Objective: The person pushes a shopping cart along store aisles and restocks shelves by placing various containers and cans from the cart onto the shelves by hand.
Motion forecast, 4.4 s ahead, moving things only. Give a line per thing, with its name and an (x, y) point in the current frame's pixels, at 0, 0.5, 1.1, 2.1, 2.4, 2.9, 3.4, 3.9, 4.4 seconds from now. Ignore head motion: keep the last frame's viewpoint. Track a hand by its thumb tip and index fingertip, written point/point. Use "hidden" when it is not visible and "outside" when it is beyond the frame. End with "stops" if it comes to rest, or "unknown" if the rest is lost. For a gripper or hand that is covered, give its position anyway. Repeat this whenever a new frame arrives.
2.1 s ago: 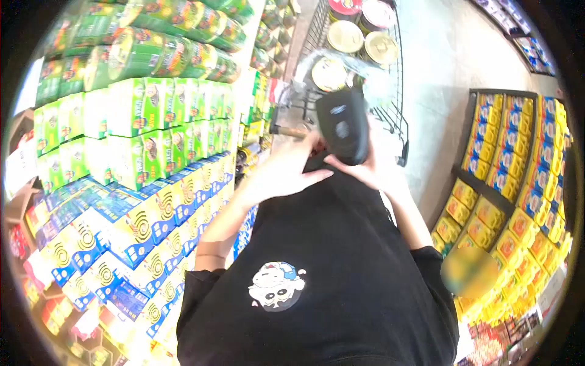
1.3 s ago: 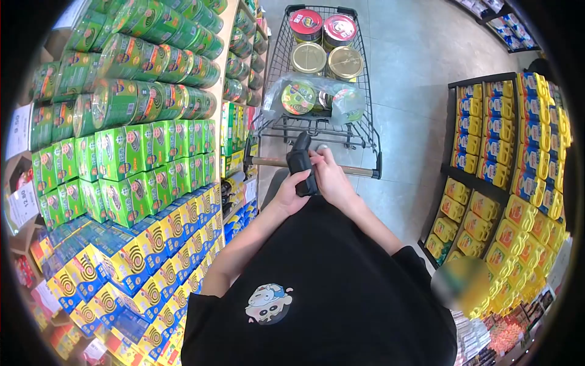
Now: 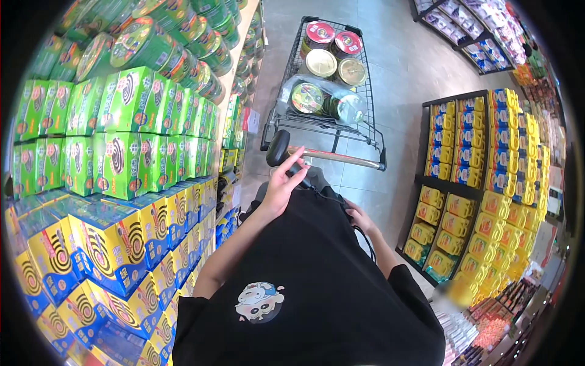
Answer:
black handheld barcode scanner: (280, 151) (279, 137) (271, 140) (325, 109) (336, 117) (368, 122) (373, 120) (388, 110) (394, 101)
wire shopping cart: (327, 91) (327, 91) (327, 91) (327, 91) (327, 91) (326, 70) (325, 68) (335, 65) (338, 60)
left hand: (306, 173)/(303, 149) (301, 157)/(299, 135) (294, 157)/(291, 138) (339, 145)/(343, 128) (344, 143)/(351, 142) (294, 132)/(294, 112) (298, 126)/(298, 116) (320, 133)/(318, 113) (333, 132)/(333, 105)
right hand: (347, 213)/(341, 201) (341, 193)/(341, 190) (337, 188)/(331, 179) (336, 128)/(334, 113) (339, 145)/(336, 131) (363, 133)/(365, 126) (368, 130)/(369, 123) (382, 120)/(385, 115) (388, 109)/(397, 104)

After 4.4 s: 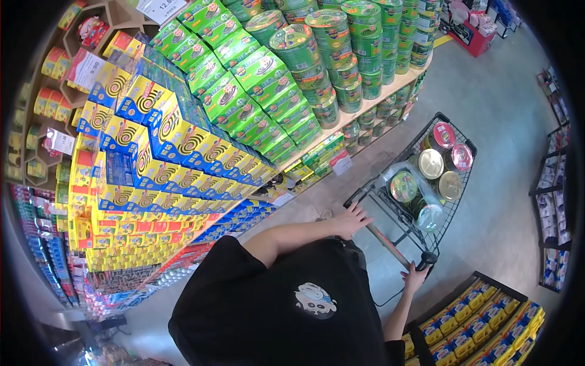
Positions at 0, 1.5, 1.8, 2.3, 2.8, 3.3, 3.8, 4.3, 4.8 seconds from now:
wire shopping cart: (423, 185) (416, 199) (418, 194) stops
left hand: (350, 238)/(371, 219) (328, 345)/(342, 343) (318, 338)/(353, 345) (243, 266)/(302, 351) (234, 275)/(293, 325) (210, 259)/(241, 290) (183, 268)/(184, 297) (188, 266)/(195, 295) (175, 270)/(188, 284)

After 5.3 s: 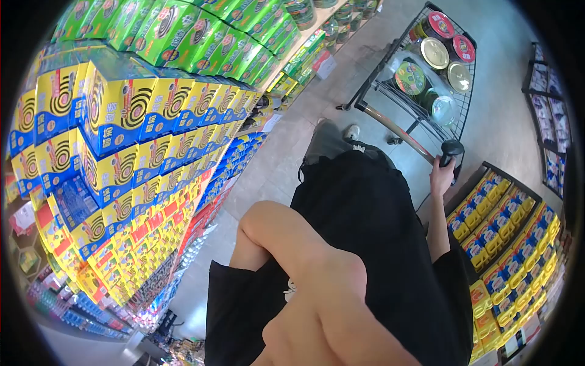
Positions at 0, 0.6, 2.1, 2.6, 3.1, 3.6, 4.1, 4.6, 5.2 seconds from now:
black handheld barcode scanner: (451, 150) (398, 113) (397, 119) stops
wire shopping cart: (428, 84) (421, 76) (434, 78) (439, 78) (449, 80) (448, 82) (444, 81) stops
left hand: outside (145, 331)/(146, 331) (343, 124)/(369, 108) (348, 122)/(374, 107) (353, 124)/(374, 109) unknown
right hand: (439, 155)/(449, 156) (387, 124)/(399, 121) (388, 134)/(395, 132) (392, 135)/(395, 127) (396, 135)/(397, 130) (396, 136)/(397, 135) (395, 134)/(395, 131) stops

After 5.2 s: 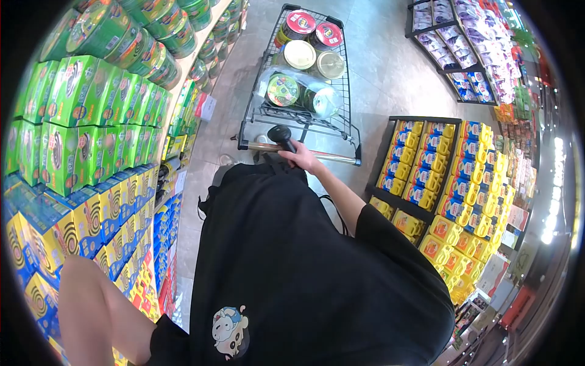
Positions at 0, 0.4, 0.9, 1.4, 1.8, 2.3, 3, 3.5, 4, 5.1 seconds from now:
wire shopping cart: (304, 82) (304, 82) (298, 84) (298, 83) (296, 84) (297, 81) (292, 85) (291, 86) (291, 78) (302, 79)
left hand: (346, 357)/(373, 343) (349, 358)/(375, 341) outside/(361, 357) outside/(334, 357) outside/(335, 359) outside/(312, 361) outside/(313, 352) (256, 332)/(260, 290) (212, 165)/(204, 161) (236, 164)/(244, 142)

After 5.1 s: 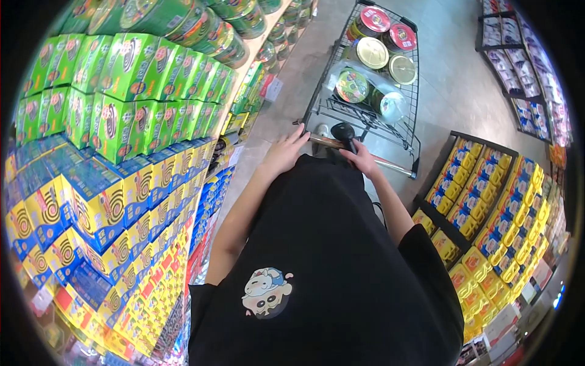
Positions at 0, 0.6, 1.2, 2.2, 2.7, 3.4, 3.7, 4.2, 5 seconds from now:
black handheld barcode scanner: (344, 135) (344, 134) (345, 135) (376, 152) (376, 160) (412, 179) (408, 186) (395, 196) (394, 196)
wire shopping cart: (374, 82) (376, 82) (376, 82) (375, 90) (381, 100) (392, 115) (393, 120) (384, 113) (380, 115)
green round canister: (352, 87) (352, 87) (352, 87) (352, 87) (352, 87) (352, 87) (352, 87) (356, 127) (364, 128)
left hand: (296, 155)/(308, 135) (299, 154)/(309, 133) (299, 155)/(310, 133) (308, 168)/(324, 143) (316, 175)/(331, 152) (320, 176)/(324, 172) (352, 143)/(356, 137) (358, 141)/(368, 116) (371, 151)/(378, 113)
right hand: (340, 150)/(343, 146) (341, 151)/(344, 147) (342, 151)/(344, 147) (363, 160)/(378, 157) (367, 174)/(379, 164) (406, 189)/(414, 185) (402, 199)/(412, 193) (388, 207)/(400, 201) (388, 207)/(398, 202)

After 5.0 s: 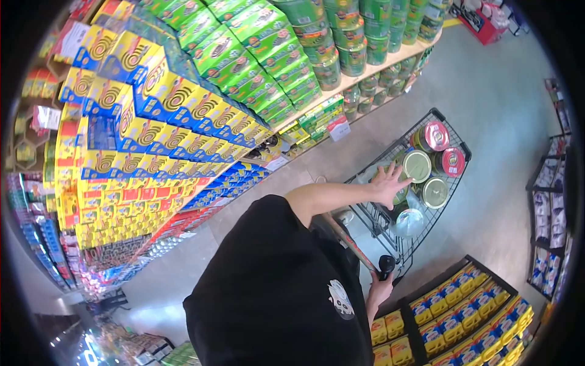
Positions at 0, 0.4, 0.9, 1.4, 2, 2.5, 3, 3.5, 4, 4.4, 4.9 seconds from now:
black handheld barcode scanner: (386, 265) (389, 263) (402, 255) (424, 237) (451, 212) (459, 196) (461, 184) stops
wire shopping cart: (411, 188) (414, 186) (416, 178) (424, 156) (448, 136) (453, 122) (451, 116) (458, 119) (472, 126) (476, 134) (474, 132)
green round canister: (393, 188) (387, 148) (351, 58) outside outside outside outside outside hidden hidden hidden
clear plastic wrap: (400, 206) (400, 206) (400, 206) (400, 206) (400, 206) (400, 206) (400, 206) (400, 206) (400, 206) (452, 133) (452, 133)
left hand: (388, 208)/(410, 179) (383, 169)/(400, 122) (349, 67)/(348, 13) outside outside outside outside outside (441, 127)/(443, 127) (460, 164)/(471, 152) (465, 164)/(475, 151)
right hand: (375, 272)/(386, 273) (375, 270)/(388, 272) (387, 262)/(400, 263) (407, 242)/(415, 245) (435, 218)/(449, 218) (446, 200)/(455, 202) (446, 186)/(454, 193) (445, 185)/(456, 191) (459, 188)/(458, 189) (463, 192)/(462, 192) (462, 191)/(462, 190)

